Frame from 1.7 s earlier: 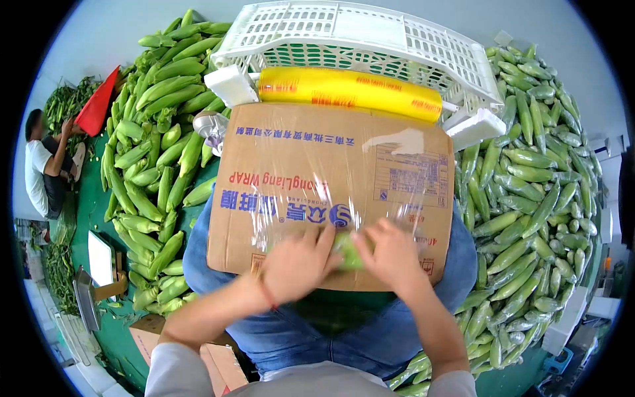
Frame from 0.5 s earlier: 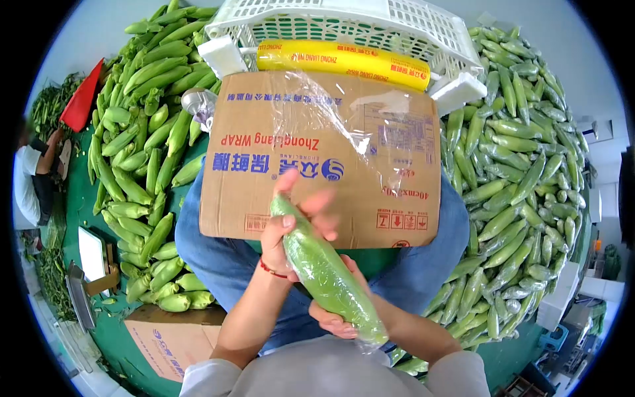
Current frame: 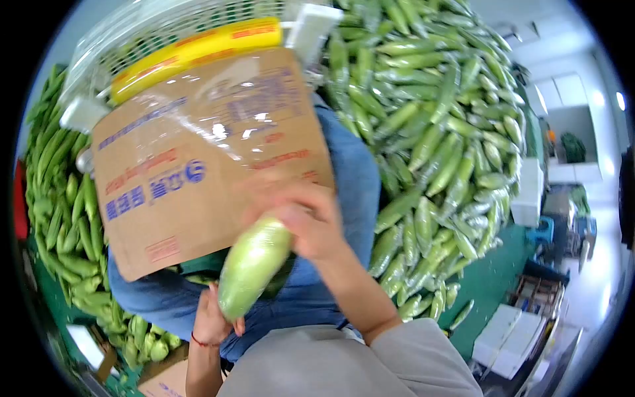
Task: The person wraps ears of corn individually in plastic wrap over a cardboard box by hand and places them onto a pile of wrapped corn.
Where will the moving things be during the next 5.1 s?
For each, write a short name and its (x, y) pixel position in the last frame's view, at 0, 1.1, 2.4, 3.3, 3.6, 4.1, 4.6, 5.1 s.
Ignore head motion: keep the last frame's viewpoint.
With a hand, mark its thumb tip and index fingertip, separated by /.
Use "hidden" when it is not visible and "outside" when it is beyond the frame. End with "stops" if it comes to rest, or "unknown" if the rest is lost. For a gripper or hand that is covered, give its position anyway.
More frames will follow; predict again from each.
ear of green corn: hidden hidden hidden hidden (167, 290) (171, 265) (151, 161) (158, 136)
left hand: (203, 279)/(236, 289) (128, 160)/(125, 150) (106, 310)/(90, 295) (149, 220)/(137, 195) (148, 255)/(133, 247) (170, 261)/(170, 276) (149, 202)/(124, 157) (161, 173)/(148, 148)
right hand: (266, 215)/(253, 189) (250, 149)/(244, 135) (274, 195)/(278, 191) (257, 111)/(261, 112) (262, 136)/(267, 138) (259, 136)/(266, 134) (261, 137)/(265, 137) (186, 121)/(188, 101)

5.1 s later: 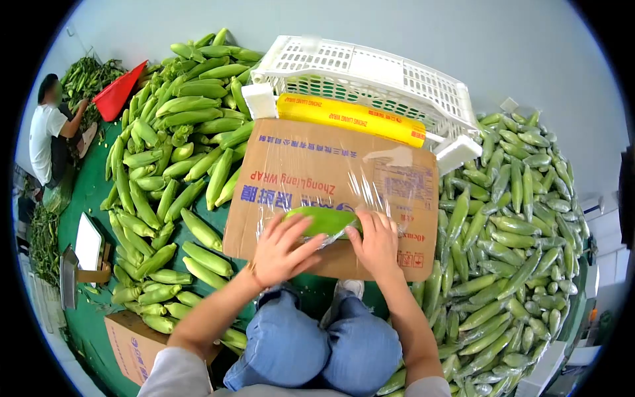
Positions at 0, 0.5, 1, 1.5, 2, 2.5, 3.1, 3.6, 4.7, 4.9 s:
ear of green corn: (322, 222) (332, 229) (329, 194) (343, 255) (324, 235) (414, 282) hidden hidden hidden hidden
left hand: (308, 252)/(315, 232) (318, 220)/(318, 199) (331, 174)/(335, 145) (334, 216)/(338, 174) (264, 205)/(271, 201) (366, 302)/(378, 266) (341, 146)/(336, 126) (298, 182)/(299, 152) (246, 189)/(249, 188) (237, 272)/(234, 266)
right hand: (351, 229)/(360, 213) (351, 216)/(359, 219) (337, 212)/(342, 184) (359, 244)/(331, 274) (355, 255)/(368, 226) (423, 281)/(427, 262) (434, 260)/(443, 249) (392, 247)/(405, 222) (410, 237)/(408, 236) (401, 282)/(400, 283)

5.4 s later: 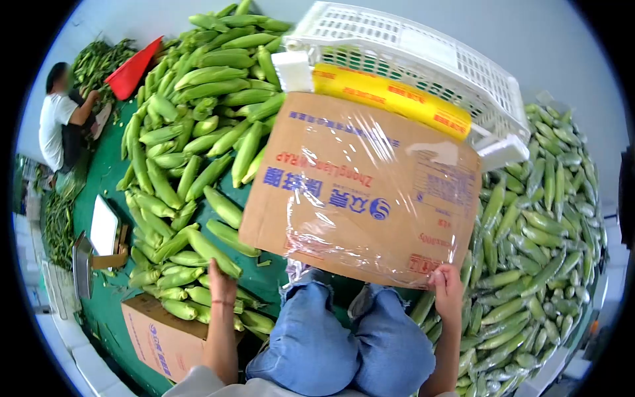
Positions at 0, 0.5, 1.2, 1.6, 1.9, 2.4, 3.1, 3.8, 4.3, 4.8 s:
ear of green corn: (213, 253) (410, 244) (389, 234) (371, 180) (353, 280) (400, 235) (481, 274) hidden hidden hidden
ear of green corn: (233, 238) (233, 238) (233, 238) (233, 238) (233, 238) (233, 238) (233, 238) (233, 238) (233, 238) (215, 218)
left hand: (212, 258)/(218, 251) (370, 248)/(393, 231) (361, 242)/(356, 218) (371, 162)/(380, 128) (376, 168)/(382, 132) (362, 172)/(369, 171) (410, 287)/(436, 260) (340, 157)/(347, 140) (256, 256)/(248, 252) (221, 248)/(217, 227)
right hand: (439, 272)/(436, 274) (455, 271)/(448, 273) (385, 225)/(400, 228) (375, 204)/(385, 178) (366, 293)/(374, 263) (396, 239)/(357, 244) (467, 269)/(465, 253) (428, 217)/(437, 197) (433, 279)/(432, 282) (426, 285)/(425, 285)

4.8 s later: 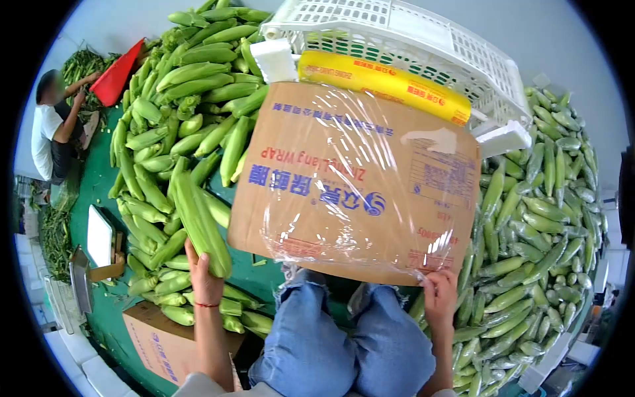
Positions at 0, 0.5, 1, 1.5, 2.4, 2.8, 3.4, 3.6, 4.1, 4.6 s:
ear of green corn: (201, 224) (279, 223) (379, 214) (385, 227) (382, 280) (377, 239) (428, 246) (476, 273) (488, 299) (498, 289)
left hand: (210, 256)/(206, 232) (254, 259)/(241, 220) (356, 246)/(359, 196) (370, 216)/(367, 201) (365, 160)/(366, 130) (353, 184)/(362, 179) (370, 284)/(370, 235) (392, 282)/(397, 246) (369, 247)/(387, 225) (328, 133)/(337, 123)
right hand: (427, 282)/(426, 281) (424, 280)/(426, 278) (400, 220)/(411, 204) (398, 207)/(403, 213) (387, 302)/(389, 272) (382, 248)/(361, 239) (484, 197)/(468, 187) (517, 248)/(483, 254) (492, 300)/(485, 293) (434, 183)/(437, 171)

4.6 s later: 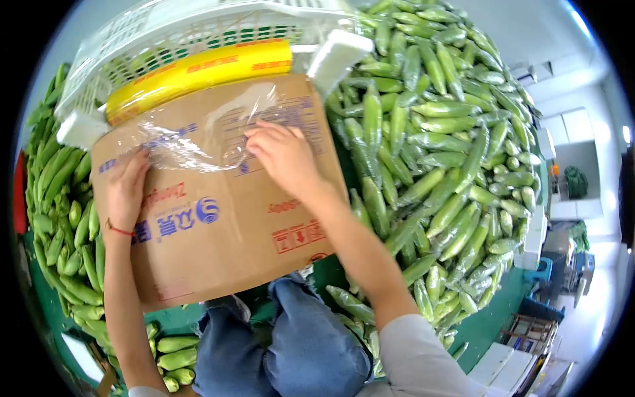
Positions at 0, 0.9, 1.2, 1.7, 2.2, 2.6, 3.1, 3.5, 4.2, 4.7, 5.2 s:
ear of green corn: hidden (165, 364) (166, 363) (157, 327) (190, 262) (169, 230) (194, 260) (152, 204) (127, 280) (186, 271) (238, 262)
left hand: (137, 171)/(139, 158) (195, 348)/(173, 340) (187, 350)/(174, 340) (175, 339)/(158, 339) (200, 282)/(195, 250) (187, 287)/(168, 273) (199, 263)/(184, 237) (173, 165)/(163, 123) (130, 237)/(97, 184) (126, 243)/(127, 227) (160, 251)/(171, 242)
right hand: (258, 157)/(257, 141) (311, 245)/(313, 248) (310, 245)/(311, 247) (308, 248)/(308, 249) (301, 272)/(302, 269) (219, 220)/(223, 190) (215, 222)/(232, 213) (196, 220)/(175, 182) (196, 245)/(179, 301) (240, 299)/(213, 240) (281, 283)/(270, 233)

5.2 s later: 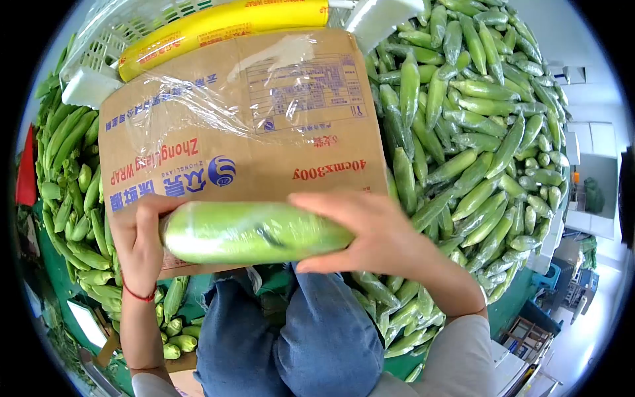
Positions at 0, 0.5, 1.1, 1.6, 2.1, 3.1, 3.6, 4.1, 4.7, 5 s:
ear of green corn: (256, 232) (376, 218) hidden hidden hidden hidden hidden hidden hidden hidden
ear of green corn: (204, 332) (204, 332) (204, 332) (204, 332) (201, 310) (132, 239) (204, 195) (199, 180) (174, 147) (229, 300)
left hand: (160, 215)/(177, 204) (335, 286)/(348, 213) (147, 145)/(136, 121) (196, 313)/(192, 304) (221, 302)/(220, 295) (144, 289)/(102, 246) (211, 226)/(195, 189) (186, 154)/(184, 147) (196, 112)/(195, 68) (186, 111)/(186, 75)
right hand: (305, 260)/(299, 198) (418, 192)/(403, 162) (296, 150)/(295, 125) (351, 211)/(351, 213) (354, 209)/(353, 209) (335, 220)/(338, 217) (244, 197)/(248, 161) (216, 165)/(236, 148) (217, 167)/(201, 120) (267, 312)/(256, 257)

